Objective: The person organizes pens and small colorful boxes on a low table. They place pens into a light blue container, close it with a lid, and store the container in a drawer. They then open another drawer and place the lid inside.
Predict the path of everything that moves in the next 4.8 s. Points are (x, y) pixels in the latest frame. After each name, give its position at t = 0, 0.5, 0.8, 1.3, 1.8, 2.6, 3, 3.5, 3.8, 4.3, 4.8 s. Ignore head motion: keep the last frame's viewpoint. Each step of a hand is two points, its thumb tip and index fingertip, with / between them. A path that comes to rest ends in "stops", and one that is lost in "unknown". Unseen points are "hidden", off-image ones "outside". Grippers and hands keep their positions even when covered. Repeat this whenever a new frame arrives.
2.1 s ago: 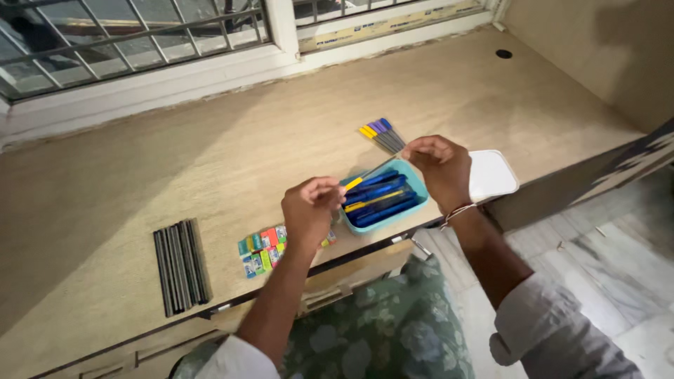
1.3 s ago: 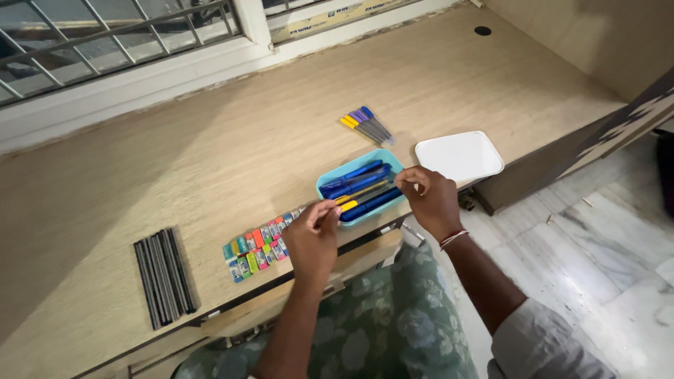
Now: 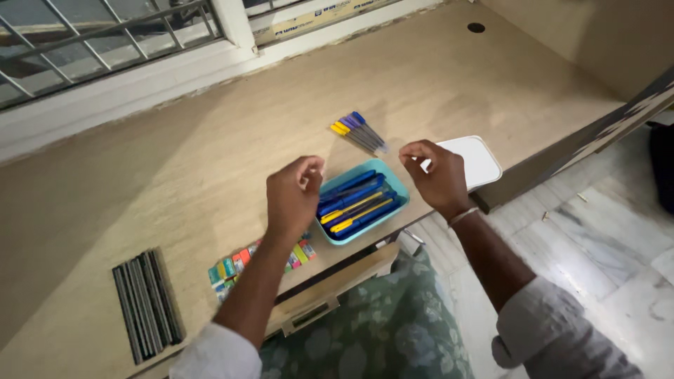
yellow-capped pen: (351, 139) (351, 139) (351, 139) (351, 139) (354, 138) (352, 139) (350, 143) (359, 143) (356, 154) (346, 198) (349, 201)
left hand: (321, 170)/(321, 159) (334, 141)/(334, 124) (344, 163)/(341, 122) (344, 165)/(335, 124) (343, 165)/(334, 131) (343, 164)/(334, 130) (339, 155)/(337, 135) (337, 146)/(349, 137) (330, 166)/(341, 156) (331, 204)/(331, 191) (332, 212)/(330, 199)
right hand: (403, 158)/(403, 152) (383, 148)/(383, 139) (380, 151)/(380, 145) (371, 154)/(378, 150) (371, 155)/(373, 152) (372, 155)/(373, 150) (373, 151)/(373, 149) (380, 145)/(380, 138) (379, 147)/(378, 137) (372, 192)/(373, 186) (373, 192)/(370, 186)

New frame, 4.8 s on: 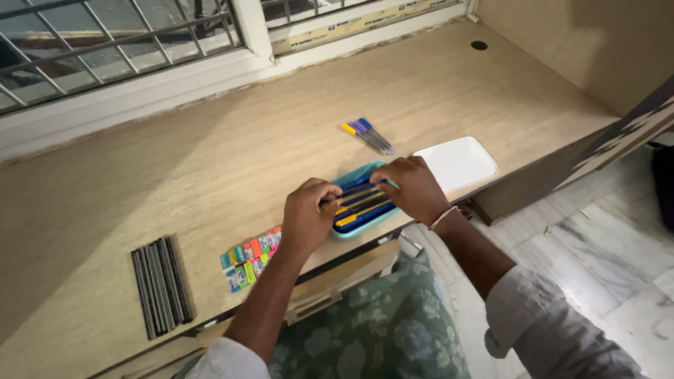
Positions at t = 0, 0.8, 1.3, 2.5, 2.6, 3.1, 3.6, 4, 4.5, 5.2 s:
yellow-capped pen: (362, 138) (362, 138) (366, 140) (356, 155) (355, 153) (349, 163) (350, 186) stops
left hand: (339, 202)/(338, 190) (351, 154)/(361, 137) (349, 165)/(362, 129) (345, 164)/(343, 157) (343, 163)/(341, 157) (343, 167)/(341, 161) (341, 197)/(340, 189) (338, 196)/(337, 185) (345, 192)/(344, 182) (360, 147)/(361, 143)
right hand: (378, 186)/(375, 179) (382, 149)/(381, 140) (379, 153)/(376, 142) (376, 145)/(373, 146) (376, 142)/(372, 143) (372, 163)/(370, 156) (375, 177)/(373, 168) (377, 177)/(376, 169) (394, 161)/(391, 154) (386, 146)/(388, 140)

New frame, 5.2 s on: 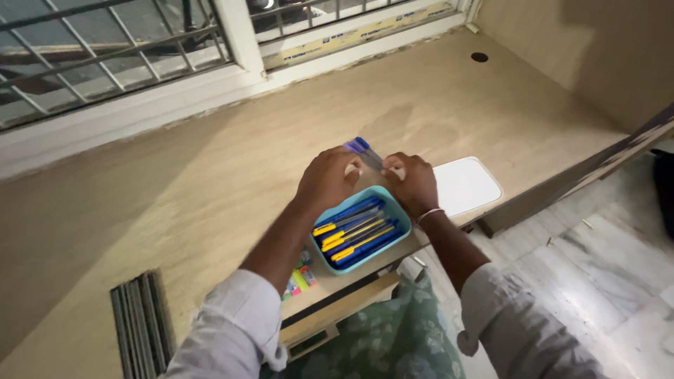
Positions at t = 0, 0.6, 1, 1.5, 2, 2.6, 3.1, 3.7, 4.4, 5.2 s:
purple-capped pen: (363, 159) (374, 160) (375, 163) (376, 163) (369, 163) (361, 202) (362, 230) (361, 241) stops
purple-capped pen: (366, 156) (366, 156) (366, 156) (366, 156) (366, 156) (366, 156) (366, 156) (366, 156) (366, 156) (380, 159)
left hand: (356, 173)/(358, 169) (362, 171)/(371, 159) (365, 171)/(366, 166) (365, 163)/(366, 164) (356, 166)/(365, 164) (347, 209)/(350, 199) (354, 241)/(352, 231) (347, 233)/(348, 223) (361, 172)/(362, 170) (375, 168)/(381, 161)
right hand: (385, 170)/(387, 164) (384, 174)/(383, 170) (384, 170)/(387, 169) (384, 170)/(388, 165) (381, 168)/(381, 162) (378, 204)/(379, 193) (378, 232)/(376, 222) (390, 204)/(389, 197) (394, 168)/(393, 164) (396, 175)/(393, 168)

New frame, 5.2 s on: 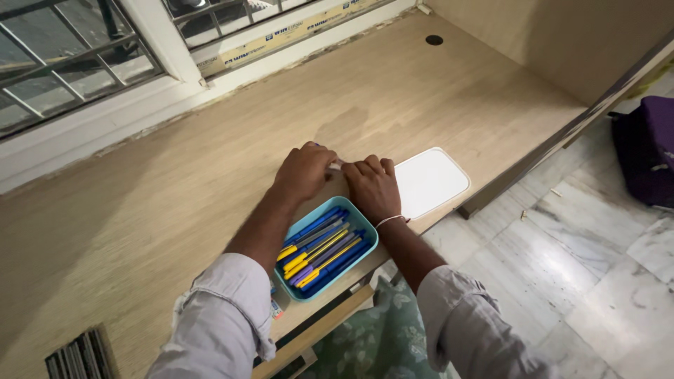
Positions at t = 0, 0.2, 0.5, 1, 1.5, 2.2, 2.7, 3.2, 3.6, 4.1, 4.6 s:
purple-capped pen: (334, 161) (333, 166) (334, 168) (333, 164) (326, 169) (316, 220) stops
left hand: (328, 172)/(333, 165) (330, 175)/(333, 165) (321, 173)/(326, 171) (316, 163)/(328, 166) (312, 184)/(325, 173) (303, 233)/(304, 221) (295, 234)/(301, 224) (289, 233)/(296, 224) (290, 222)/(294, 213) (310, 172)/(314, 164) (316, 162)/(331, 154)
right hand: (350, 178)/(346, 171) (348, 177)/(345, 170) (346, 177)/(346, 173) (344, 173)/(345, 170) (338, 171)/(339, 166) (331, 224)/(330, 213) (325, 220)/(321, 213) (332, 200)/(330, 192) (350, 166)/(350, 158) (351, 165)/(353, 160) (352, 167)/(354, 162)

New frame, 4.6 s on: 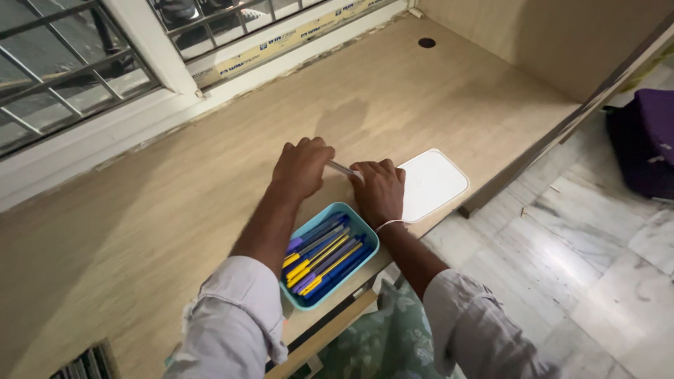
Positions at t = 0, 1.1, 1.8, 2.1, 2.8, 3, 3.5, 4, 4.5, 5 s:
blue-capped pen: (339, 167) (340, 174) (325, 176) (322, 186) (317, 238) (314, 252) (318, 265) (317, 260) stops
left hand: (316, 170)/(331, 162) (320, 180)/(323, 171) (311, 180)/(314, 178) (317, 190)/(311, 189) (306, 240)/(307, 231) (306, 251)/(305, 238) (305, 262)/(304, 245) (304, 268)/(302, 252) (320, 261)/(318, 249) (392, 211)/(389, 203)
right hand: (352, 175)/(353, 170) (355, 175)/(352, 173) (341, 174)/(339, 171) (337, 180)/(336, 173) (338, 215)/(336, 208) (338, 228)/(335, 223) (338, 239)/(336, 234) (368, 221)/(364, 215) (405, 216)/(403, 208) (439, 223)/(442, 218)

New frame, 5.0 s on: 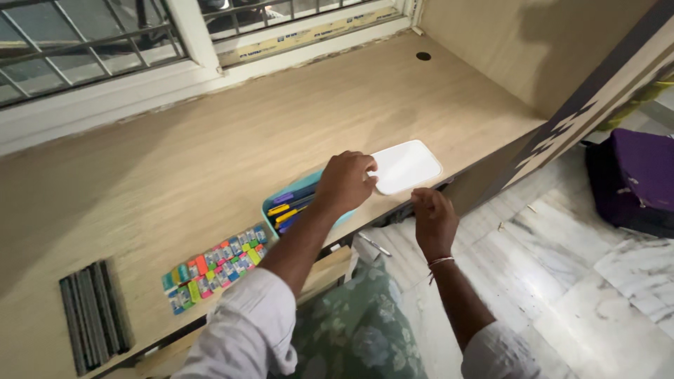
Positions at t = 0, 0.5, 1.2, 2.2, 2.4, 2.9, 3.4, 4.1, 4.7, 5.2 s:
white plastic lid: (402, 167) (403, 164) (414, 177) (331, 222) (316, 215) (308, 200) (312, 198) (318, 203) stops
left hand: (375, 179)/(372, 173) (412, 204)/(406, 184) (410, 207)/(413, 200) (281, 246)/(273, 231) (266, 233)/(257, 219) (266, 211)/(264, 210) (271, 206)/(266, 204) (296, 207)/(294, 184) (333, 220)/(301, 180) (335, 238)/(299, 177)
right hand: (414, 197)/(417, 194) (428, 197)/(429, 194) (436, 198)/(457, 183) (367, 204)/(376, 187) (351, 192)/(356, 174) (344, 172)/(345, 166) (346, 174)/(343, 166) (337, 175)/(336, 169) (327, 172)/(323, 163) (328, 171)/(323, 165)

